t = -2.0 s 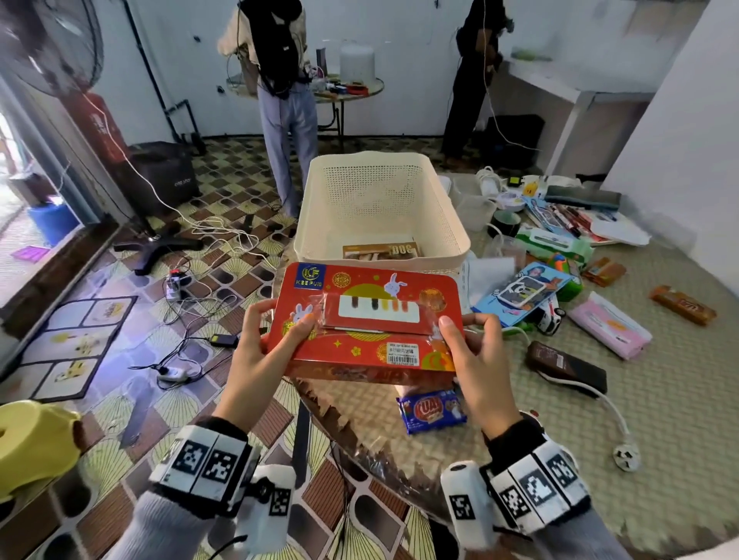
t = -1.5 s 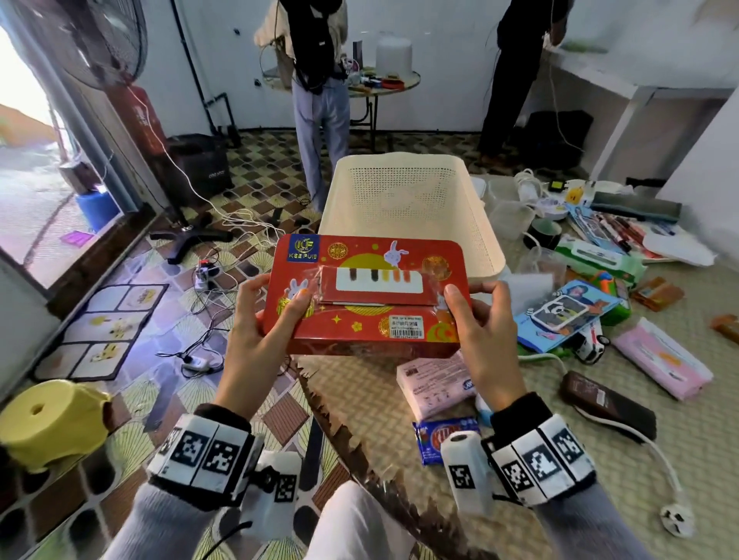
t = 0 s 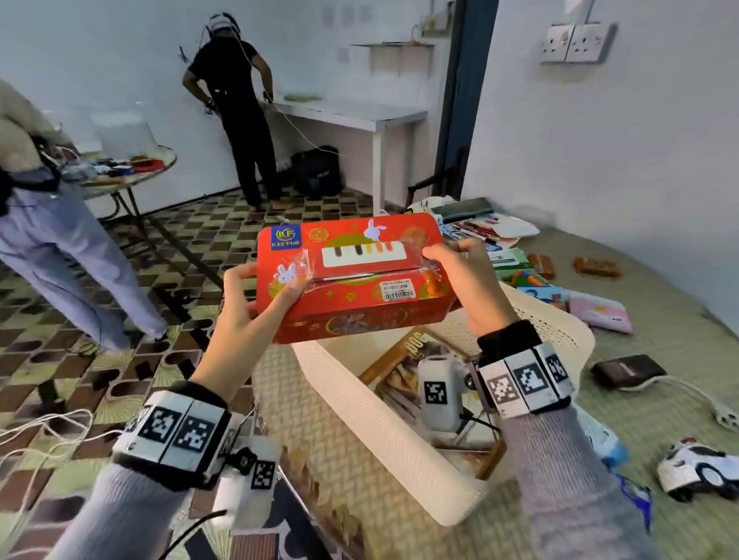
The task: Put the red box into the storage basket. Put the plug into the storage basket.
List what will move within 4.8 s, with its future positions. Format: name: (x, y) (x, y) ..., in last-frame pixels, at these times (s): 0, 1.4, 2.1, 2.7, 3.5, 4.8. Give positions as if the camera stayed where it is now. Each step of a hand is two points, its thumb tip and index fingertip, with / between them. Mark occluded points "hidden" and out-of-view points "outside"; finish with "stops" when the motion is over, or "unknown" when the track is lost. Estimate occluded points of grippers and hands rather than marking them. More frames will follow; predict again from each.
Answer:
red tin box: (356, 275) (465, 347) (460, 383) (476, 380) (454, 366) (454, 366)
left hand: (295, 281)/(268, 265) (418, 310)/(415, 293) (415, 355)/(421, 332) (419, 351)/(431, 333) (379, 255)/(389, 251) (192, 259)/(199, 254)
right hand: (426, 244)/(442, 247) (472, 340)/(525, 349) (451, 386)/(489, 363) (469, 383)/(506, 360) (405, 283)/(419, 278) (207, 251)/(218, 251)

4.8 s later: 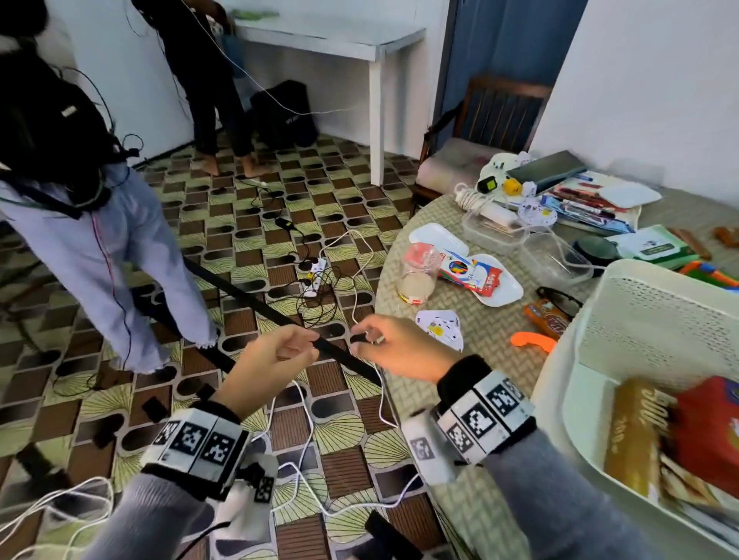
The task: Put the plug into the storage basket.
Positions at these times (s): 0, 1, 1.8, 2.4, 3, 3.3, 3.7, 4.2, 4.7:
white three-pin plug: hidden hidden hidden (494, 168) (494, 168) (494, 168) (495, 170) (521, 162) (531, 189)
left hand: (320, 351)/(324, 338) (281, 272)/(286, 265) (318, 206)/(325, 202) (386, 176)/(394, 175) (453, 156)/(460, 157) (484, 150)/(490, 147) (498, 148)/(504, 147) (518, 162)/(523, 158) (525, 191)/(536, 194)
right hand: (355, 342)/(353, 327) (329, 277)/(331, 273) (346, 217)/(351, 216) (413, 190)/(416, 189) (475, 171)/(474, 168) (499, 160)/(499, 157) (492, 162)/(502, 164) (514, 155)/(526, 154) (524, 183)/(536, 178)

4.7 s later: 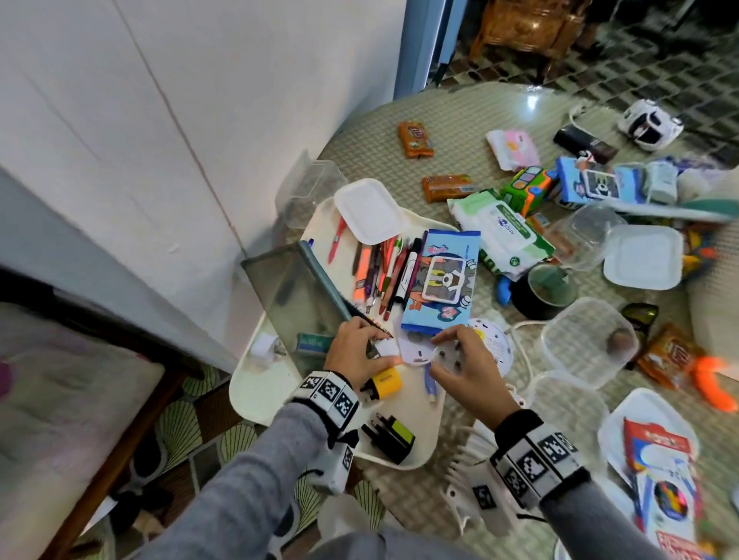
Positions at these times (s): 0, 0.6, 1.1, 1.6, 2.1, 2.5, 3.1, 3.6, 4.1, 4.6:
white three-pin plug: (450, 354) (261, 372) (197, 425) (278, 387) (569, 429) outside outside outside outside outside
white three-pin plug: (266, 348) (266, 348) (270, 347) (348, 352) (690, 459) outside outside outside outside outside
left hand: (398, 357)/(385, 336) (275, 370)/(251, 365) (220, 419)/(198, 403) (296, 385)/(286, 362) (590, 446)/(575, 421) outside outside outside outside outside
right hand: (432, 366)/(435, 345) (306, 352)/(310, 338) (252, 362)/(277, 334) (330, 363)/(353, 340) (657, 464)/(676, 437) outside outside outside outside outside

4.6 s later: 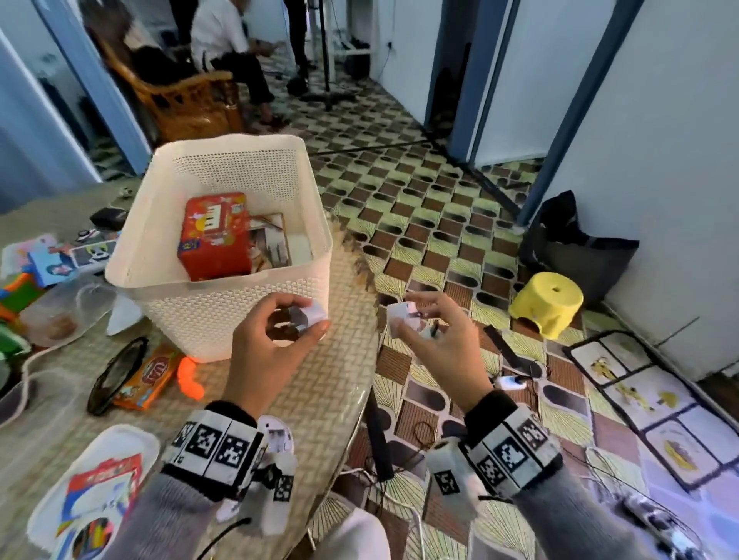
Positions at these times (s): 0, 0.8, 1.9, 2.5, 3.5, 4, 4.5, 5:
white three-pin plug: (306, 315) (291, 165) (268, 158) (226, 208) (224, 254) (227, 258) (265, 231) (263, 239)
white three-pin plug: (403, 318) (353, 161) (313, 118) (273, 160) (307, 251) (305, 247) (305, 247) (297, 241)
left hand: (322, 325)/(308, 308) (312, 169)/(301, 148) (299, 145)/(286, 127) (250, 183)/(231, 174) (241, 226)/(219, 226) (244, 232)/(223, 229) (276, 214)/(261, 205) (304, 236)/(294, 232)
right hand: (391, 321)/(405, 297) (346, 161)/(348, 146) (318, 131)/(297, 119) (288, 165)/(263, 171) (305, 245)/(299, 260) (279, 235)/(271, 249) (242, 124)/(222, 134) (268, 157)/(234, 133)

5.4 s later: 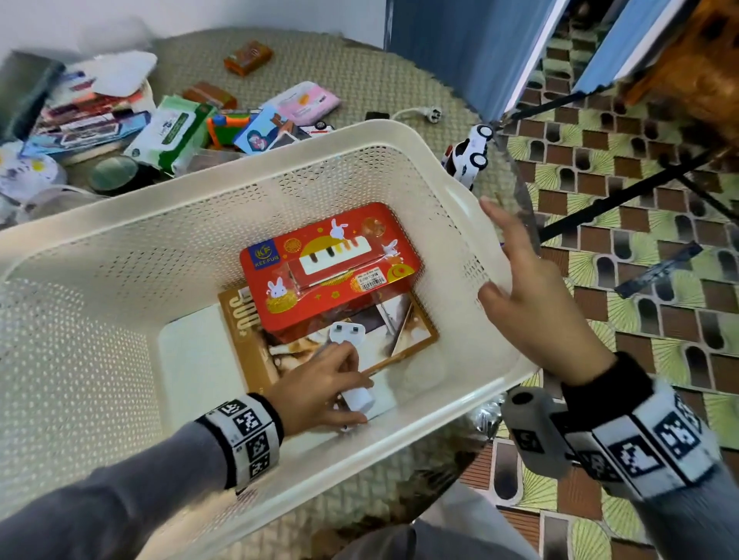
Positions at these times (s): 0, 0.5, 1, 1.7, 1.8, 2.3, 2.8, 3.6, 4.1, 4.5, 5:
white three-pin plug: (345, 335) (345, 335) (345, 335) (386, 324) (393, 322) (424, 313) (431, 318) (422, 316) (416, 320) (419, 316) (423, 313)
white three-pin plug: (356, 401) (349, 412) (388, 389) (438, 358) stops
left hand: (368, 418)/(369, 388) (335, 427)/(364, 397) (417, 374)/(434, 359) (370, 368)/(388, 326) (360, 354)/(376, 328) (424, 328)/(427, 302) (437, 318)/(431, 302) (426, 328)/(411, 309) (417, 332)/(405, 311) (423, 330)/(413, 304) (436, 331)/(423, 286)

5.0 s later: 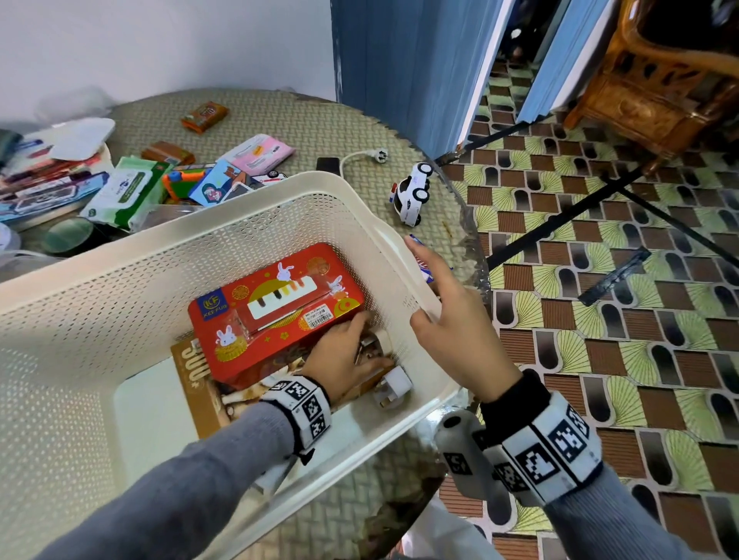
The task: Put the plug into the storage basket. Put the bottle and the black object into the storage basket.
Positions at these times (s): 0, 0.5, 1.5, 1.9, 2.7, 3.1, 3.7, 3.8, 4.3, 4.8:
left hand: (390, 359)/(376, 317) (358, 393)/(356, 339) (505, 217)/(485, 226) (696, 253)/(670, 254) (573, 297)/(570, 297) (565, 260)/(561, 258) (511, 200)/(499, 201) (501, 195)/(489, 197) (443, 188)/(440, 189) (388, 206)/(378, 202)
right hand: (422, 314)/(406, 237) (421, 312)/(406, 238) (543, 313)/(525, 298) (655, 303)/(633, 288) (620, 329)/(608, 330) (605, 279)/(600, 287) (540, 191)/(534, 194) (522, 171)/(515, 178) (441, 147)/(435, 152) (379, 163)/(383, 160)

